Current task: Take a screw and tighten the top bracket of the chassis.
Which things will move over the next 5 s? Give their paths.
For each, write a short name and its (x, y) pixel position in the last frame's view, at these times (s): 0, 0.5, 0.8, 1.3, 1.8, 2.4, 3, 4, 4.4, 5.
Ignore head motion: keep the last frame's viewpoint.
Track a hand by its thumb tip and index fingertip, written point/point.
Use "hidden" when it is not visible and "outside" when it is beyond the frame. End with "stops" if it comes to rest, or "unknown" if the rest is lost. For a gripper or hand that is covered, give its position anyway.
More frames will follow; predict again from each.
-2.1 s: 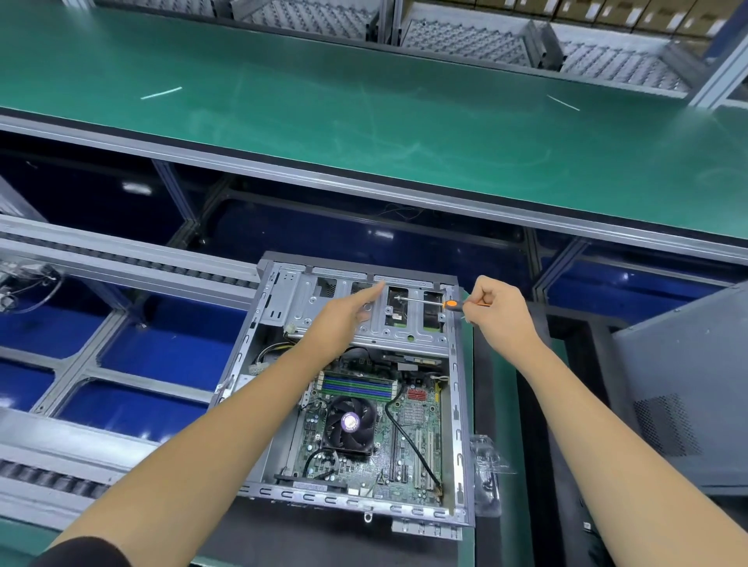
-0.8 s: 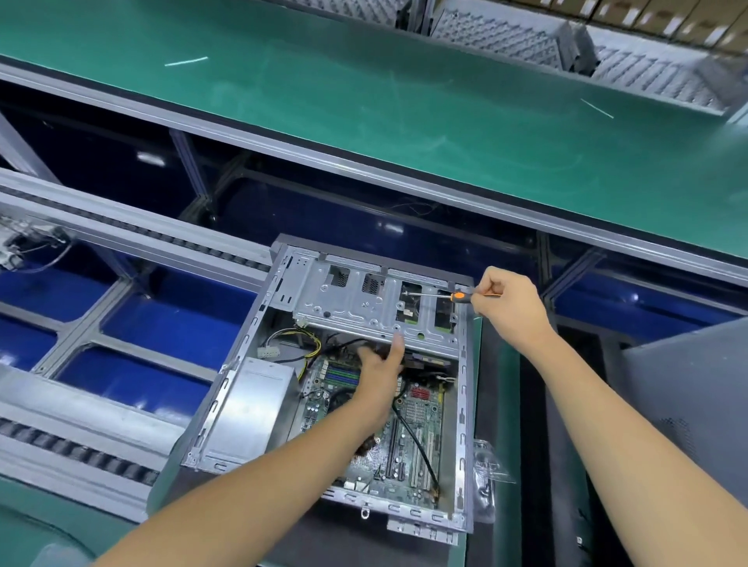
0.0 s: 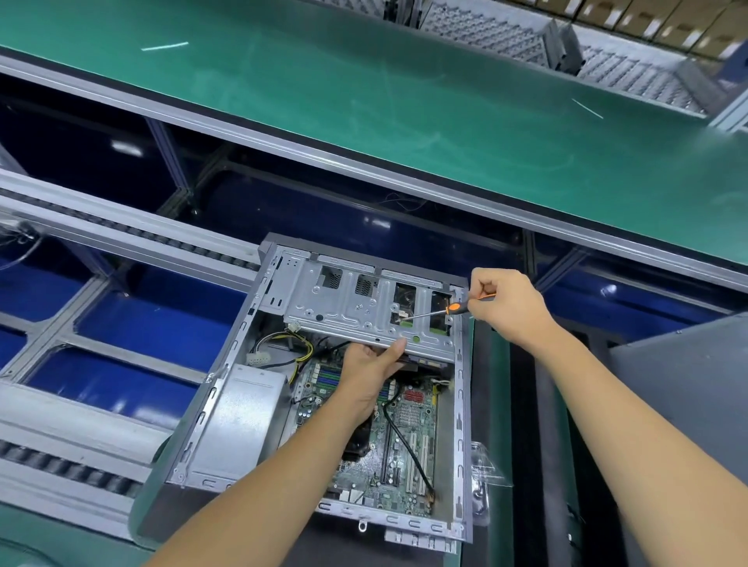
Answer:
orange and black screwdriver: (455, 307) (445, 311) (441, 310) (434, 304) (407, 303) (402, 303) (404, 287) (400, 303) stops
left hand: (402, 345)/(374, 350) (387, 333)/(383, 336) (388, 330)/(381, 337) (386, 332)/(378, 345) (388, 333)/(378, 347) (388, 333)/(378, 343) (388, 331)/(374, 343) (386, 332)/(372, 343) (387, 332)/(377, 344) (388, 331)/(371, 345)
right hand: (475, 309)/(476, 305) (463, 306)/(466, 302) (460, 305)/(468, 304) (450, 299)/(460, 296) (419, 291)/(416, 286) (404, 281)/(421, 274) (401, 282)/(396, 266) (398, 279)/(395, 274) (399, 277)/(397, 269) (402, 283)/(389, 273)

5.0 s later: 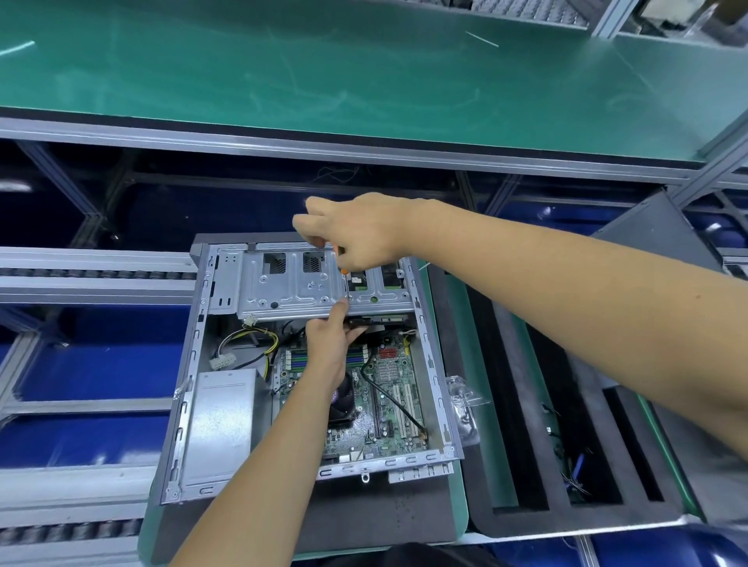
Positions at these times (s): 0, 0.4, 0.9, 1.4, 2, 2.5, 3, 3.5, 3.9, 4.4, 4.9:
orange and black screwdriver: (345, 272) (344, 267) (341, 269) (345, 269) (346, 262) (347, 266) (346, 269) (354, 267) (354, 254) (363, 254) (364, 203)
left hand: (345, 300)/(333, 318) (345, 301)/(334, 320) (347, 302)/(337, 318) (347, 302)/(335, 320) (348, 303)/(335, 321) (347, 300)/(338, 315) (348, 302)/(340, 317) (353, 301)/(338, 316) (299, 280)/(301, 265) (326, 280)/(322, 274) (332, 256)/(329, 255)
right hand: (343, 249)/(327, 242) (352, 248)/(331, 245) (341, 247)/(330, 245) (336, 242)/(342, 239) (345, 245)/(333, 241) (332, 233)/(340, 234) (351, 246)/(348, 247) (348, 240)/(355, 243) (358, 228)/(359, 227) (371, 232)/(373, 231) (379, 184)/(386, 176)

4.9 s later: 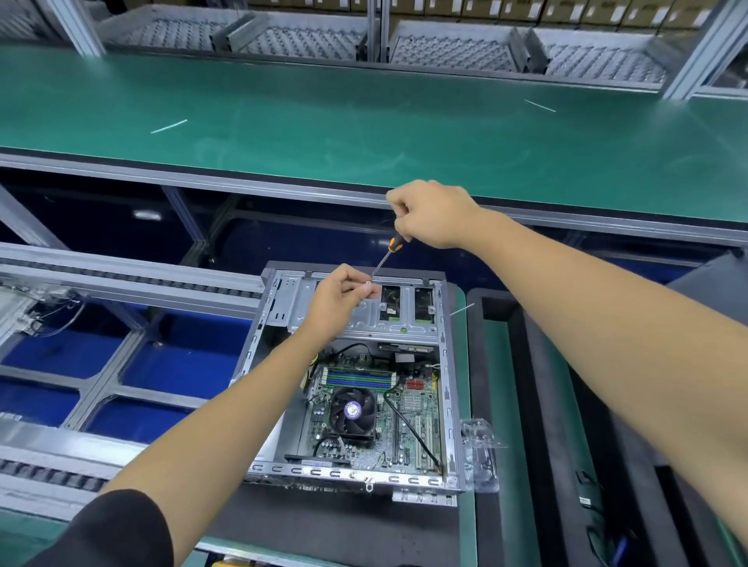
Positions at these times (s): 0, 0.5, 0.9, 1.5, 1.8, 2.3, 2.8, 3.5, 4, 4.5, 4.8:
orange and black screwdriver: (394, 244) (405, 244) (410, 249) (395, 260) (394, 272) (385, 273) (384, 262) (388, 271) stops
left hand: (369, 287)/(366, 286) (375, 280)/(378, 280) (382, 289)/(388, 286) (381, 292)/(380, 291) (387, 304)/(385, 302) (384, 306)/(382, 306) (385, 295)/(387, 294) (399, 289)/(389, 271) (387, 282)/(395, 273) (394, 289)/(390, 271) (393, 284)/(387, 275)
right hand: (408, 230)/(414, 224) (416, 231)/(424, 224) (419, 235)/(425, 227) (397, 242)/(404, 238) (391, 251)/(397, 251) (384, 254)/(387, 255) (393, 252)/(381, 244) (386, 255)/(390, 253) (395, 271)/(384, 262) (386, 258)/(380, 256) (391, 262)/(377, 250)

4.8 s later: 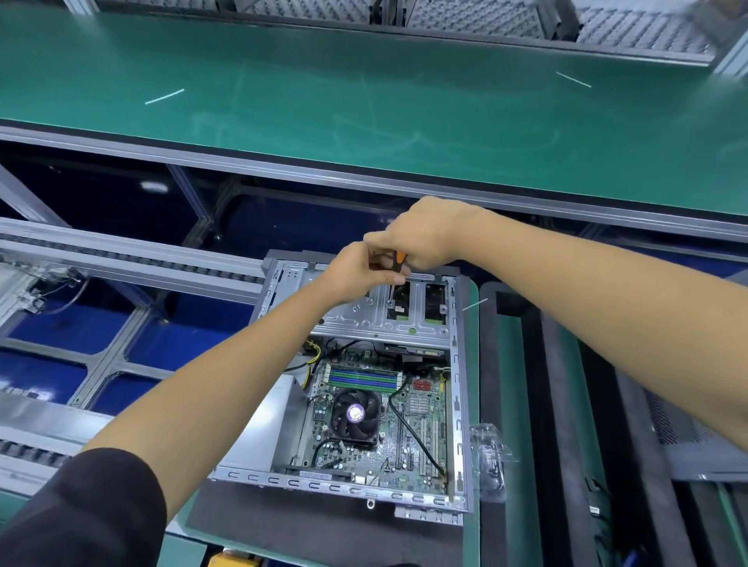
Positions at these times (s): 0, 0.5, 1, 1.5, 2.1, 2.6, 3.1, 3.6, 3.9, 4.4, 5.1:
orange and black screwdriver: (399, 265) (391, 265) (399, 275) (393, 279) (433, 297) (445, 350) (443, 351) (467, 330) (472, 287) (458, 286) (455, 294)
left hand: (403, 282)/(396, 272) (395, 285)/(394, 271) (364, 313)/(356, 294) (353, 306)/(352, 293) (346, 304)/(358, 299) (380, 327)/(374, 317) (378, 321)/(372, 314) (398, 317)/(402, 314) (415, 307)/(424, 294) (438, 327)/(440, 312) (453, 322)/(445, 316)
right hand: (402, 259)/(387, 246) (394, 252)/(378, 250) (395, 247)/(420, 243) (394, 260)/(397, 256) (458, 292)/(468, 293) (464, 365)/(471, 373) (464, 363)/(469, 375) (491, 336)/(492, 345) (493, 273)/(501, 283) (456, 265)/(469, 269) (449, 266)/(463, 269)

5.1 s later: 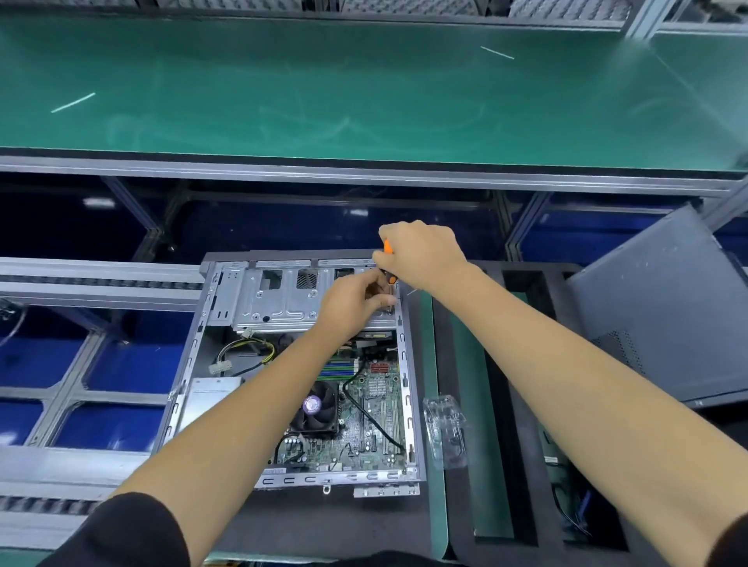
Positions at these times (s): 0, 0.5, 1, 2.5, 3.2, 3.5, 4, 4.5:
left hand: (396, 303)/(387, 297) (397, 310)/(385, 297) (404, 296)/(383, 288) (409, 295)/(394, 289) (410, 290)/(393, 281) (393, 293)/(392, 274) (383, 293)/(387, 271) (311, 302)/(311, 287)
right hand: (381, 247)/(395, 249) (379, 252)/(410, 250) (383, 259)/(395, 251) (384, 268)/(378, 261) (391, 264)/(392, 255) (390, 262)/(370, 264) (378, 267)/(361, 260) (395, 263)/(382, 261)

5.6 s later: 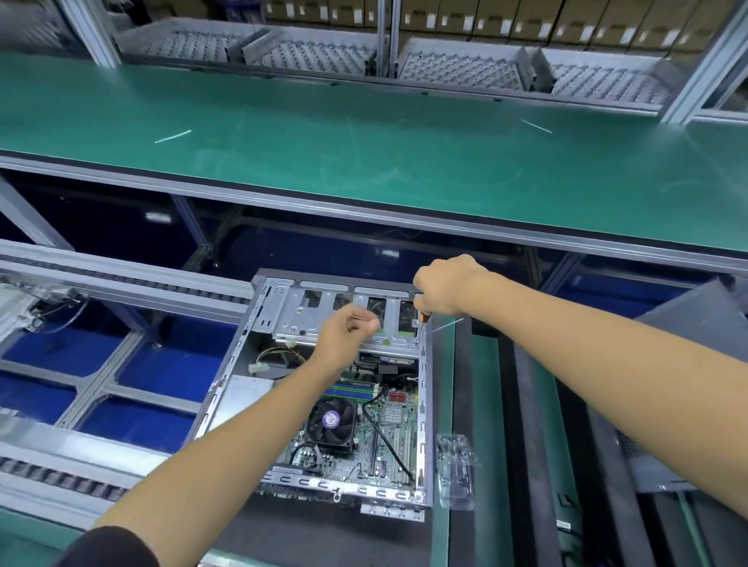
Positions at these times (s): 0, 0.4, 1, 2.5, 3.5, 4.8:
orange and black screwdriver: (424, 316) (409, 279) (414, 274) (418, 287) (426, 277) (432, 280)
left hand: (376, 323)/(374, 322) (371, 305)/(374, 307) (377, 300)/(390, 303) (418, 320)/(413, 320) (433, 307)/(420, 292) (436, 307)/(426, 290)
right hand: (421, 294)/(436, 298) (420, 267)/(437, 265) (428, 254)/(438, 264) (419, 267)/(429, 267) (425, 272)/(441, 268) (432, 274)/(440, 275)

